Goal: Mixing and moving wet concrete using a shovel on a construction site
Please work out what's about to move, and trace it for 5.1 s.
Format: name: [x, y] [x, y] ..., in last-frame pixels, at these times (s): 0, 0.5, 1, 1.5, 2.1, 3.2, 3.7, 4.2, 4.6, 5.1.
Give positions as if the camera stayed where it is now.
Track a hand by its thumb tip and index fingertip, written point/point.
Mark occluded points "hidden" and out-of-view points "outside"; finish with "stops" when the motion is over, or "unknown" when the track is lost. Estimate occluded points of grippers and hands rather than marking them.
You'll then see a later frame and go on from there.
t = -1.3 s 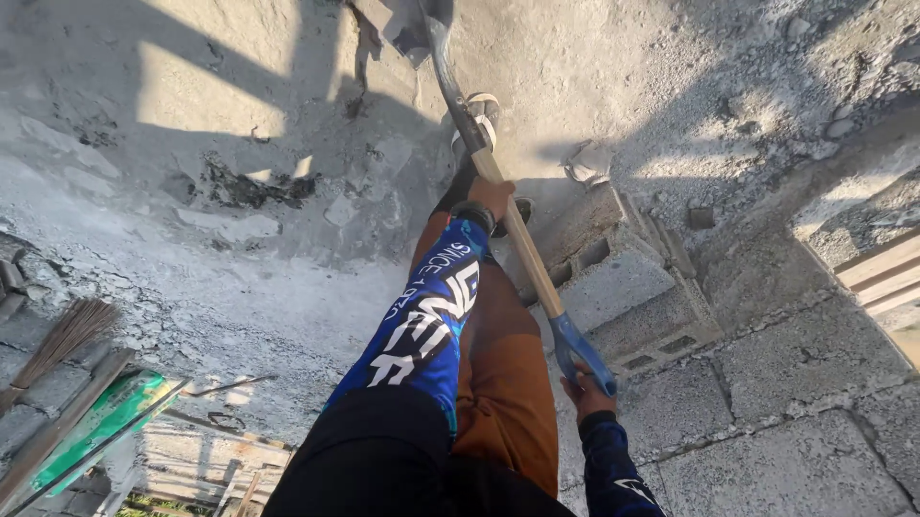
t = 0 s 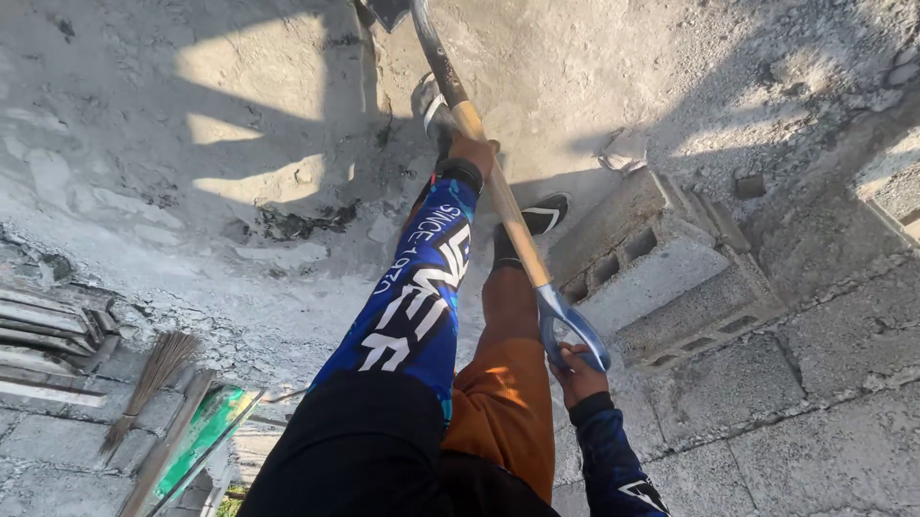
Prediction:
shovel with wooden shaft and blue D-grip: [479, 141] [421, 101] [441, 77] outside outside outside outside outside outside outside
left hand: [495, 140]/[478, 145] [454, 110]/[449, 117] [496, 98]/[486, 103] outside outside outside outside outside outside outside
right hand: [562, 349]/[572, 350] [610, 348]/[615, 351] [679, 325]/[690, 308] [751, 302]/[761, 286] [715, 64]/[737, 50] [841, 95]/[860, 94] outside outside [741, 56]/[780, 28] outside

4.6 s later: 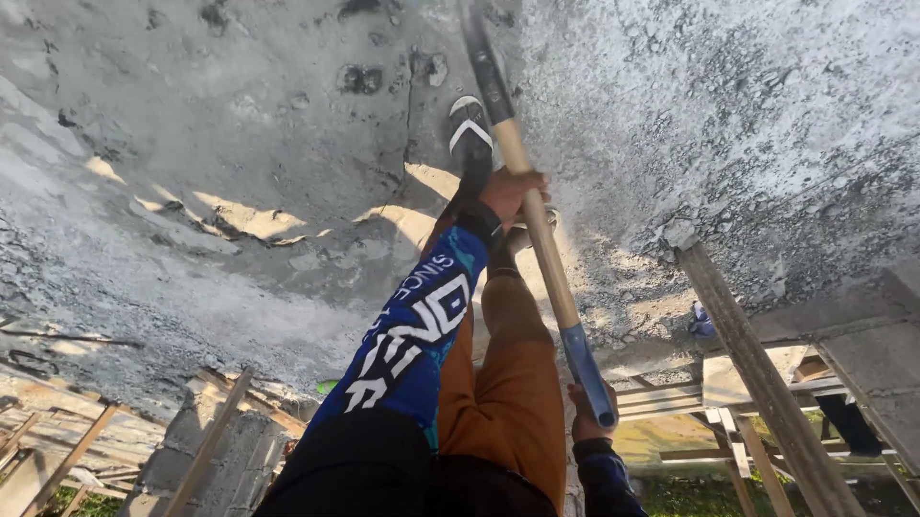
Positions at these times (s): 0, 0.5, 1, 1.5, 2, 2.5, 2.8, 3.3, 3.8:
shovel with wooden shaft and blue D-grip: [516, 155] [562, 71] [484, 20] [438, 102] [337, 323] [225, 486] [183, 504] outside outside
left hand: [548, 176]/[540, 177] [584, 104]/[578, 107] [505, 7]/[513, 13] [473, 103]/[473, 112] [403, 314]/[406, 299] [369, 400]/[371, 382] [399, 466]/[415, 471] [335, 497]/[343, 475] [354, 494]/[364, 485]
right hand: [571, 388]/[586, 380] [559, 343]/[567, 345] [594, 270]/[613, 260] [619, 308]/[625, 305] [635, 471]/[637, 480] outside outside outside outside

